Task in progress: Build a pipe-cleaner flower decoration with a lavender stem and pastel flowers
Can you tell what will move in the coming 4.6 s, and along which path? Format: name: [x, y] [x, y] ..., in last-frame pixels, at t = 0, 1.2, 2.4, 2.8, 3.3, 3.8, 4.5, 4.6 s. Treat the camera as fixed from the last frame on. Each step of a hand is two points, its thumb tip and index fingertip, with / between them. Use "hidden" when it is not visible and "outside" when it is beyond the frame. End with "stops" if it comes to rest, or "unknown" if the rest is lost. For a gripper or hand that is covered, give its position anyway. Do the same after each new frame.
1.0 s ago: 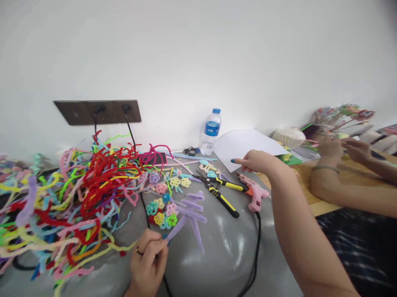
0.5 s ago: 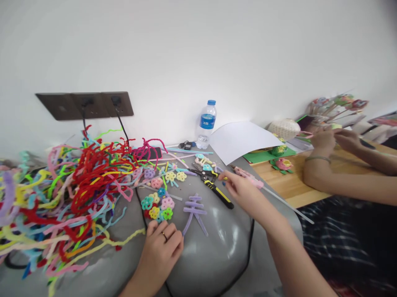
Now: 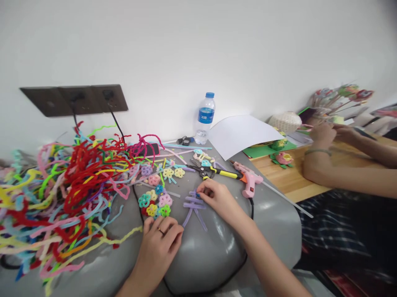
cluster of pastel pipe-cleaner flowers: [155, 204] [155, 204] [158, 205] [158, 206] [167, 216] [194, 240] [194, 232] [194, 230]
left hand: [176, 225]/[183, 234] [177, 224]/[183, 227] [144, 200]/[149, 191] [154, 199]/[154, 199] [163, 210]/[160, 198] [187, 234]/[188, 221] [164, 229]/[176, 221] [163, 230]/[175, 220]
right hand: [201, 193]/[198, 195] [204, 216]/[209, 221] [205, 210]/[211, 217] [206, 209]/[213, 216] [209, 211]/[207, 214] [203, 236]/[200, 232] [205, 225]/[206, 221] [205, 224]/[206, 221]

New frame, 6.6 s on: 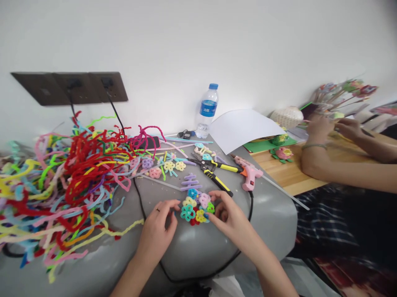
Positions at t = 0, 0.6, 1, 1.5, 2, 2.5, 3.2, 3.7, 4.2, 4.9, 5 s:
lavender pipe-cleaner stem: [190, 183] [190, 183] [190, 183] [192, 190] [192, 191] [188, 197] [179, 188] [186, 192] [184, 200] [181, 229] [180, 236]
cluster of pastel pipe-cleaner flowers: [197, 207] [196, 211] [224, 201] [213, 200] [220, 198] [212, 168] [204, 170] stops
left hand: [170, 213]/[180, 205] [172, 212]/[180, 204] [173, 213]/[180, 205] [174, 210]/[183, 203] [172, 208]/[183, 202] [161, 211]/[168, 213] [168, 213]/[174, 222] [173, 215]/[180, 224] [176, 206]/[173, 204] [180, 217]/[173, 218] [180, 222]/[173, 222]
right hand: [208, 213]/[207, 197] [202, 221]/[200, 199] [227, 214]/[228, 191] [215, 208]/[217, 190] [222, 207]/[222, 190] [213, 177]/[217, 164] [191, 195]/[192, 196] [190, 201]/[191, 202] [188, 208]/[195, 209] [193, 215]/[193, 222] [195, 217]/[193, 224]

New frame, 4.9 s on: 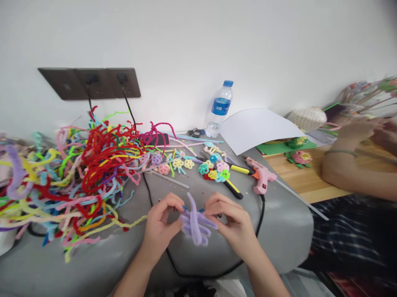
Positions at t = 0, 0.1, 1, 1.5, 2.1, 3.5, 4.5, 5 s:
lavender pipe-cleaner stem: [195, 224] [195, 231] [196, 243] [197, 243] [192, 196] [192, 186] stops
left hand: [189, 214]/[182, 214] [189, 218]/[182, 218] [191, 230]/[186, 228] [191, 228]/[185, 227] [179, 200]/[177, 203] [180, 208]/[185, 205] [179, 204]/[188, 202] [178, 200]/[190, 197]
right hand: [203, 213]/[201, 220] [204, 215]/[202, 222] [210, 224]/[203, 237] [212, 223]/[205, 237] [203, 203]/[199, 205] [201, 192]/[196, 192] [197, 190]/[193, 188] [197, 190]/[193, 189]

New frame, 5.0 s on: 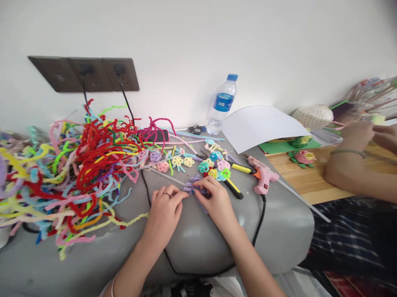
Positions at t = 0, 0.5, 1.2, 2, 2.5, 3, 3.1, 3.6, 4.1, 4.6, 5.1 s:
pink hot glue gun: [264, 175] [264, 175] [264, 175] [262, 171] [266, 175] [294, 181] [290, 187] [218, 216] [209, 217] [212, 214] [218, 210]
left hand: [176, 199]/[189, 195] [172, 197]/[188, 194] [167, 199]/[175, 201] [167, 205]/[173, 208] [169, 204]/[173, 208] [168, 203]/[171, 207] [167, 204]/[170, 208] [162, 205]/[167, 210] stops
right hand: [197, 189]/[192, 188] [196, 189]/[192, 188] [197, 189]/[192, 188] [260, 175]/[262, 181] [261, 184]/[267, 190] [285, 192]/[277, 197] [274, 198]/[265, 198] [216, 226]/[211, 241] [206, 228]/[220, 256] [207, 226]/[223, 253] [213, 222]/[228, 249]

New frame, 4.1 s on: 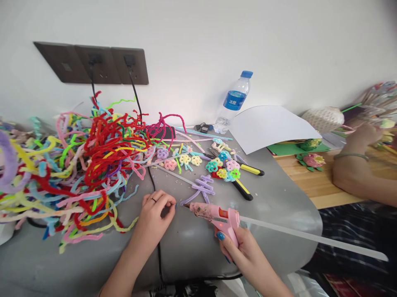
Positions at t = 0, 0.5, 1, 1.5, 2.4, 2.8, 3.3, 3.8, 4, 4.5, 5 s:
pink hot glue gun: [220, 218] [224, 214] [231, 211] [234, 209] [246, 210] [244, 208] [247, 213] [251, 220] [254, 222] [256, 227] [259, 232]
right hand: [217, 228]/[230, 258] [218, 227]/[234, 254] [225, 223]/[239, 251] [228, 222]/[239, 246] [239, 222]/[247, 248] [239, 221]/[249, 244] [242, 226]/[253, 251] [244, 233]/[259, 260] [247, 236]/[262, 264] [250, 242]/[264, 267] [252, 247]/[269, 272]

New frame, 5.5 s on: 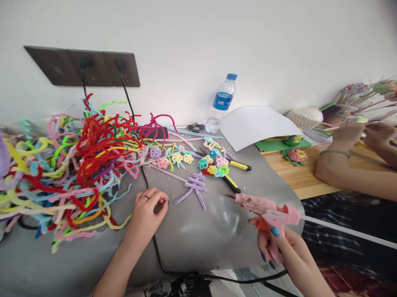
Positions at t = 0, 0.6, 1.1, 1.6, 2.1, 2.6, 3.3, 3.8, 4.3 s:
cluster of pastel pipe-cleaner flowers: [213, 164] [213, 164] [213, 164] [213, 164] [213, 164] [220, 162] [196, 209] [191, 206] [193, 204]
pink hot glue gun: [272, 214] [279, 173] [270, 169] [264, 166] stops
left hand: [161, 201]/[166, 204] [161, 199]/[166, 203] [161, 198]/[165, 202] [161, 199]/[165, 202] [161, 199]/[165, 202] [161, 198]/[165, 202] [162, 198]/[165, 202] [161, 198]/[164, 202] [177, 211]/[182, 202]
right hand: [270, 223]/[255, 233] [279, 169]/[264, 177] [268, 161]/[264, 172] [258, 164]/[263, 178] [232, 172]/[232, 168] [224, 171]/[223, 160] [203, 220]/[201, 206] [195, 216]/[196, 202] [195, 216]/[205, 196]

